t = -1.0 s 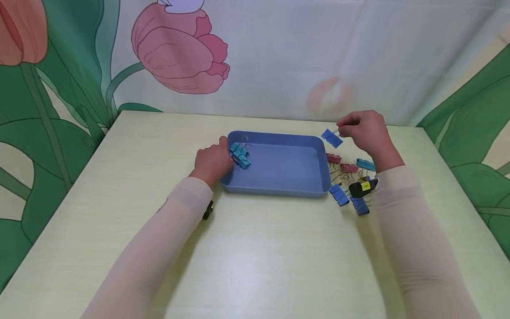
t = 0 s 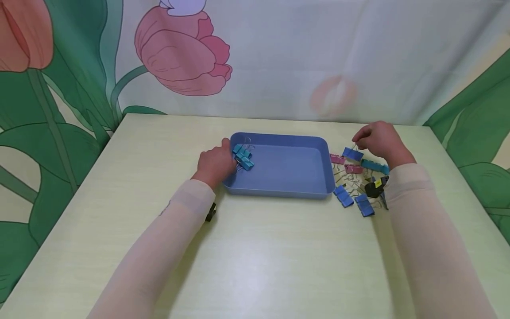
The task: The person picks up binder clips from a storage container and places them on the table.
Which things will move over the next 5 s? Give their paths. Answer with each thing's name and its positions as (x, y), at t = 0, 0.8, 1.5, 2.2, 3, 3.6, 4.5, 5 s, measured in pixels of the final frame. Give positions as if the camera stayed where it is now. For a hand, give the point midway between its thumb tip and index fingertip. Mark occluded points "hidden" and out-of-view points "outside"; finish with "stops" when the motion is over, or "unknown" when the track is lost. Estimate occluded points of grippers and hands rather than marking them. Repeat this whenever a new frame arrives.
right hand: (340, 144) (343, 148) (342, 149) (341, 145) (309, 134) (280, 139) (240, 156) (231, 163)

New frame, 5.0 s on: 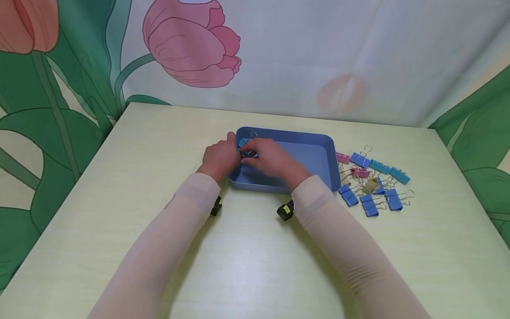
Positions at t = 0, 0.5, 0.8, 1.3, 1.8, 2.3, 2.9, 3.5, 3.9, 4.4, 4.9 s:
teal binder clip: (247, 154) (248, 158) (250, 164) (261, 169) (271, 169) (290, 157) (326, 154) (356, 155) (380, 162) (406, 169) (424, 175)
right hand: (237, 158) (240, 161) (244, 159) (253, 159) (264, 159) (285, 154) (321, 154) (350, 157) (372, 163) (396, 169) (412, 176)

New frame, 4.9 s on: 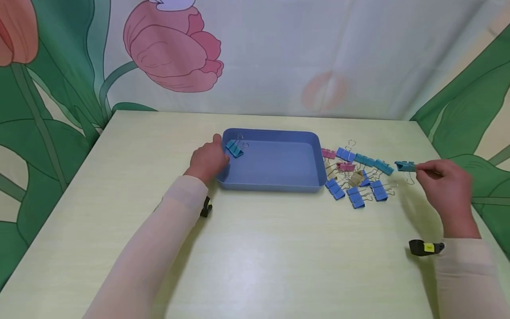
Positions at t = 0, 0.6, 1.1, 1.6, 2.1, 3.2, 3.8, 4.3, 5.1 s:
teal binder clip: (405, 166) (395, 178) (391, 181) (391, 181) (391, 182) hidden (391, 183) stops
right hand: (394, 167) (384, 178) (380, 179) (380, 180) (381, 176) (347, 154) (319, 150) (303, 147) (277, 140)

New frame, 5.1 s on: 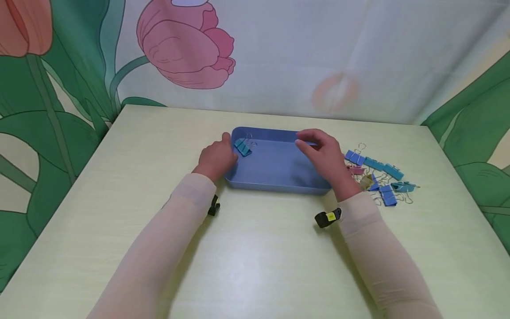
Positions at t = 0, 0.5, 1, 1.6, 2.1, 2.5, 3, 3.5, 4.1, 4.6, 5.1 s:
teal binder clip: (242, 147) (242, 147) (242, 147) (242, 147) (242, 147) (242, 147) (241, 149) (244, 159) (252, 151) (266, 144) (293, 132)
right hand: (287, 141) (281, 137) (272, 134) (259, 132) (249, 136) (242, 137) (241, 140) (241, 146) (251, 145) (264, 138) (292, 127)

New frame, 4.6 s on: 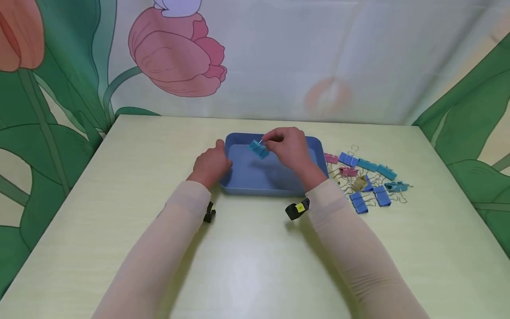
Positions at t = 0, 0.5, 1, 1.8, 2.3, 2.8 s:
teal binder clip: (259, 149) (286, 136) (324, 129) (364, 137) (371, 145) (377, 152)
right hand: (257, 143) (285, 131) (320, 123) (356, 129) (362, 135) (367, 141)

